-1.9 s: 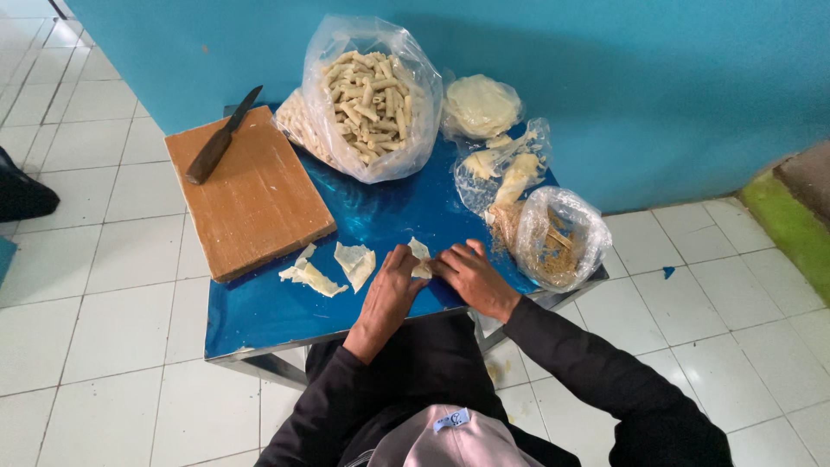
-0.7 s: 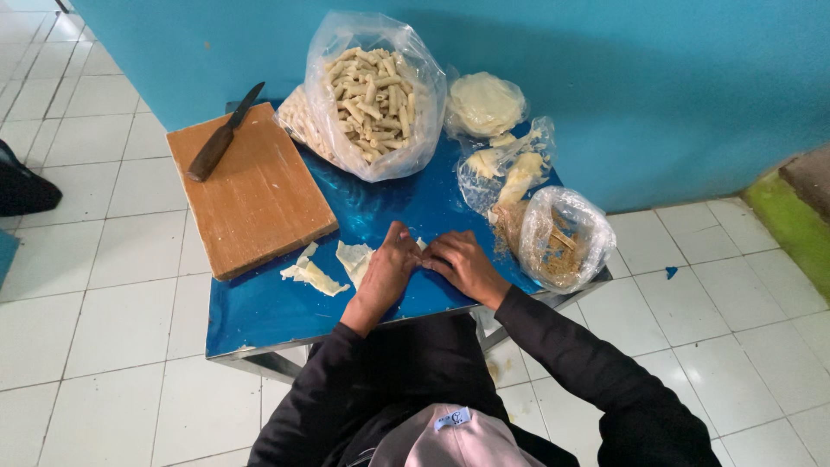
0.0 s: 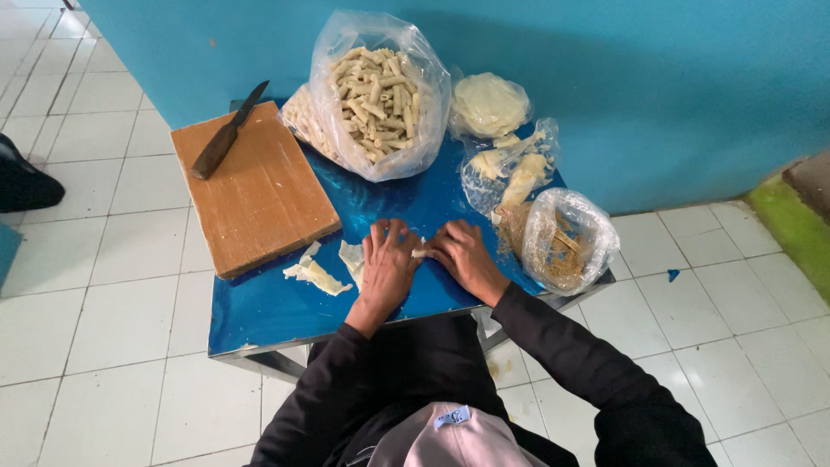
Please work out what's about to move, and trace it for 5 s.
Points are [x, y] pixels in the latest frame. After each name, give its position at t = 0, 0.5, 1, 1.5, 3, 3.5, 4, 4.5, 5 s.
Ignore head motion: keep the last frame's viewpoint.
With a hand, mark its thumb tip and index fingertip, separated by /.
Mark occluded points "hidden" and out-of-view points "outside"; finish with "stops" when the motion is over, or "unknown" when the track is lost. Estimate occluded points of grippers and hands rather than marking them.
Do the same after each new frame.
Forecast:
small pastry wrapper piece: [419, 253] [422, 243] [421, 226] [406, 256] hidden hidden hidden hidden hidden
small pastry wrapper piece: [353, 259] [353, 259] [353, 259] [353, 259] [363, 264] [404, 262] [419, 249] [414, 255] [422, 254]
left hand: [418, 262]/[418, 243] [415, 245]/[417, 231] [367, 248]/[367, 234] [400, 267]/[401, 242] [351, 258]/[348, 243] [346, 243]/[344, 238] [349, 247]/[344, 240] [393, 245]/[390, 237] [408, 250]/[402, 240]
right hand: [430, 253]/[428, 247] [434, 246]/[429, 234] [428, 228]/[427, 222] [417, 256]/[408, 248] [376, 260]/[381, 249] [415, 248]/[406, 230] [430, 233]/[418, 223] [443, 273]/[427, 261] [426, 257]/[427, 228]

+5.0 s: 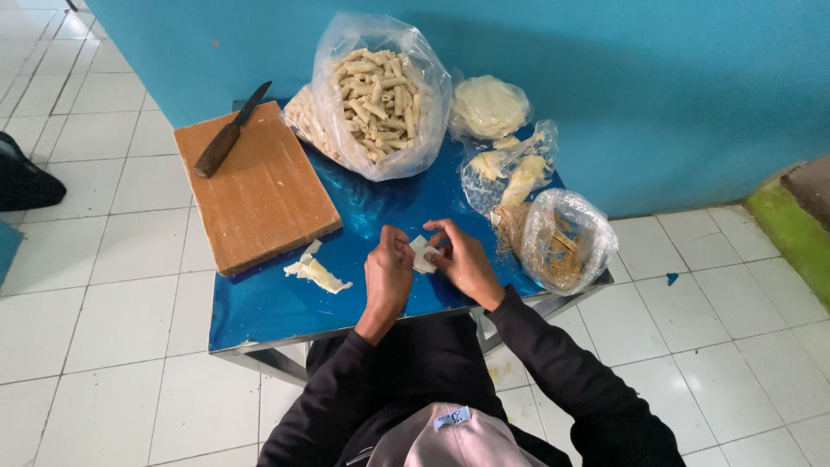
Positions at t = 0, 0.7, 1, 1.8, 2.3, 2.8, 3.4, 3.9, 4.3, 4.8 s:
left hand: [408, 250]/[402, 239] [424, 278]/[423, 261] [427, 279]/[423, 260] [421, 278]/[421, 264] [421, 277]/[419, 262] [415, 259]/[415, 262] [410, 263]/[387, 246] [404, 262]/[399, 251] [413, 256]/[412, 252] [419, 271]/[417, 252]
right hand: [426, 257]/[427, 228] [493, 184]/[481, 180] [479, 176]/[486, 178] [453, 242]/[425, 230] [461, 232]/[429, 232] [578, 244]/[563, 242] [552, 265]/[544, 261] [456, 247]/[458, 244] [423, 262]/[419, 260] [458, 283]/[437, 265]

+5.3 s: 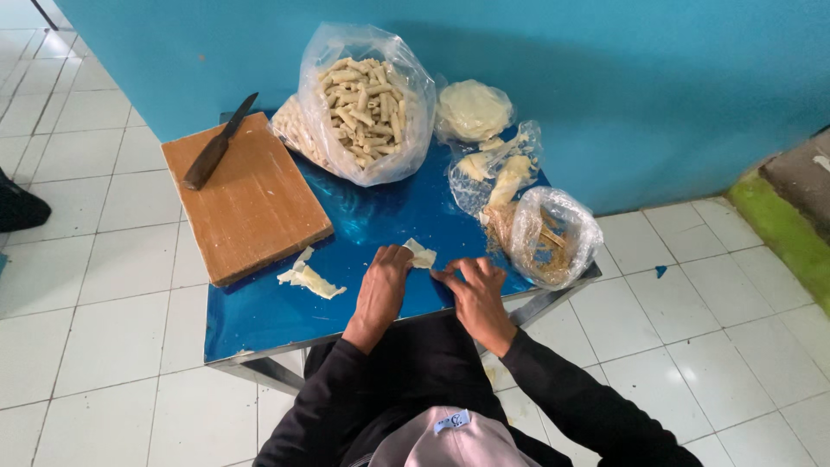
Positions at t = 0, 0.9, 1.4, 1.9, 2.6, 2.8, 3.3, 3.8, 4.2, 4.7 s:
small pastry wrapper piece: [419, 254] [418, 255] [415, 255] [412, 253] [409, 253] [408, 254] [411, 251] [410, 243] [403, 244] [382, 222]
left hand: [408, 265]/[411, 254] [411, 271]/[412, 261] [407, 253]/[408, 254] [411, 256]/[412, 251] [407, 264]/[409, 250] [407, 263]/[410, 248] [408, 254]/[409, 241] [404, 247]/[409, 237] [355, 250]/[354, 234] [305, 283]/[289, 271]
right hand: [459, 289]/[433, 274] [426, 258]/[430, 255] [421, 263]/[420, 257] [417, 266]/[420, 261] [417, 259]/[418, 254] [419, 258]/[416, 249] [421, 255]/[420, 245] [423, 248]/[421, 240] [414, 246]/[412, 240] [392, 225]/[388, 215]

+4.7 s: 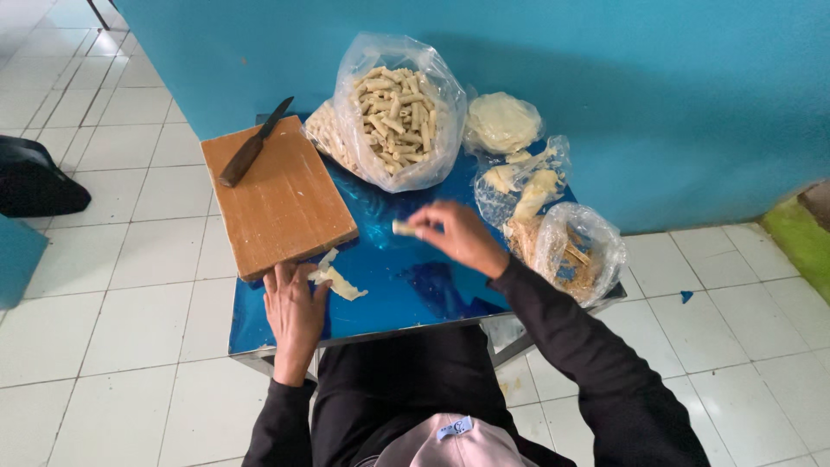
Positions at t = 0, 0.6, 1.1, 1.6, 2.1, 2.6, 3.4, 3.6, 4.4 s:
torn pastry wrapper strip: [333, 278] [403, 257] [482, 257] stops
plastic-wrapped stack of round wrappers: [502, 123] [502, 123] [502, 123] [503, 118] [502, 116] [528, 94] [383, 266] [357, 265] [352, 271]
left hand: [326, 283]/[311, 270] [393, 259]/[390, 248] [463, 275]/[461, 248] [467, 276]/[464, 251] [467, 276]/[463, 252] [467, 272]/[462, 247] [353, 284]/[365, 260] [327, 288]/[339, 259] [359, 281]/[350, 256]
right hand: [415, 232]/[411, 221] [521, 220]/[512, 212] [486, 155]/[483, 108] [491, 134]/[492, 113] [486, 134]/[487, 108] [539, 91]/[538, 85] [426, 231]/[406, 227] [451, 214]/[463, 172] [383, 259]/[382, 255]

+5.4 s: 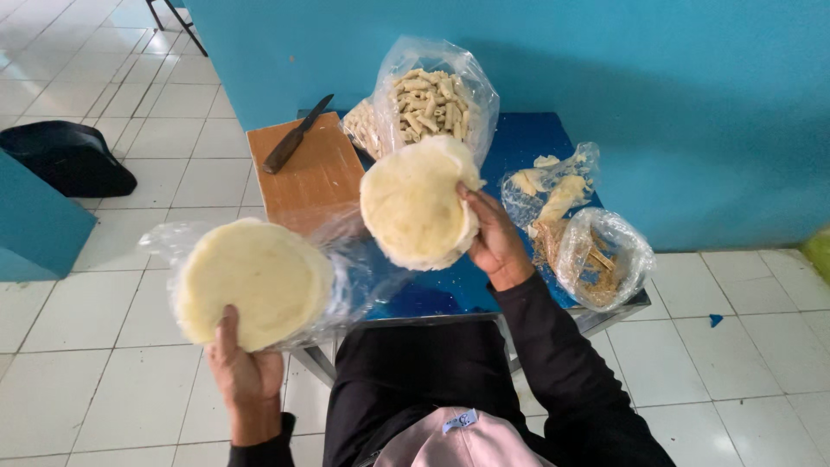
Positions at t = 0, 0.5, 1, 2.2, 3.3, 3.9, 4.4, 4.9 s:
plastic-wrapped stack of round wrappers: [253, 284] [88, 274] [387, 189] [527, 135] [529, 143] [523, 141] [518, 137] [527, 138]
bare stack of round wrappers: [419, 202] [353, 180] hidden [384, 191] stops
wooden cutting board: [309, 178] [309, 178] [309, 178] [305, 190] [315, 214] stops
left hand: [227, 310]/[226, 283] [65, 326]/[40, 279] [364, 207]/[346, 170] [282, 183]/[249, 170] [300, 231]/[268, 209] [300, 230]/[270, 209] [301, 231]/[271, 207] [310, 239]/[280, 211]
right hand: [464, 190]/[448, 186] [368, 218]/[351, 192] [497, 187]/[439, 181] [532, 112]/[520, 108] [502, 177]/[512, 137] [503, 174]/[550, 108] [516, 132]/[558, 107] [498, 166]/[496, 136]

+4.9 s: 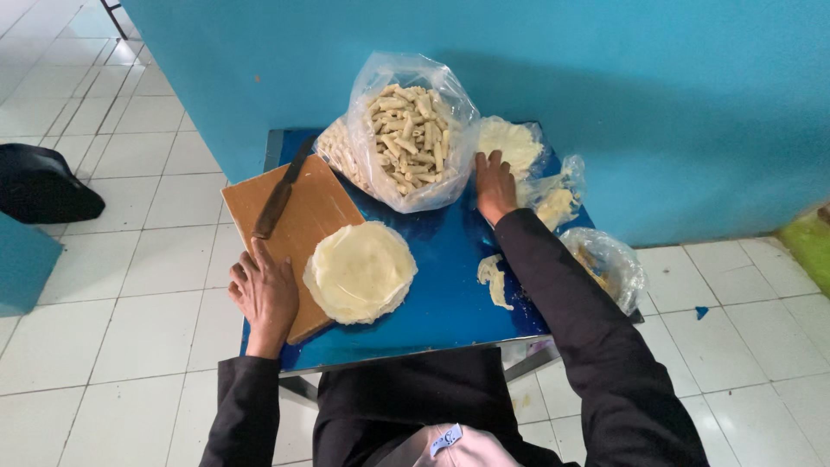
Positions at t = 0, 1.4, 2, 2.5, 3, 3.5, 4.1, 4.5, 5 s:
bare stack of round wrappers: [361, 272] [346, 288] [377, 282] [422, 298] [364, 294] [336, 304] [335, 325] [301, 351] [209, 374]
single thin round wrapper: hidden hidden hidden hidden hidden hidden [367, 279] [387, 255] [380, 287]
wooden cutting board: [300, 244] [307, 240] [323, 247] [349, 268] stops
dark kitchen knife: [284, 189] [281, 200] [291, 203] [313, 218] stops
left hand: [289, 266]/[255, 240] [281, 237]/[267, 209] [308, 241]/[272, 219] [322, 266]/[291, 233] [345, 281]/[364, 256] [329, 301]/[345, 276] [308, 326]/[326, 298] [260, 352]/[283, 318] [168, 392]/[187, 344]
right hand: [482, 179]/[478, 148] [397, 252]/[387, 237] [379, 265]/[366, 214] [419, 275]/[416, 250] [358, 245]/[351, 196] [387, 255]/[378, 252] [414, 239]/[394, 243] [423, 229]/[401, 214] [383, 256]/[361, 235]

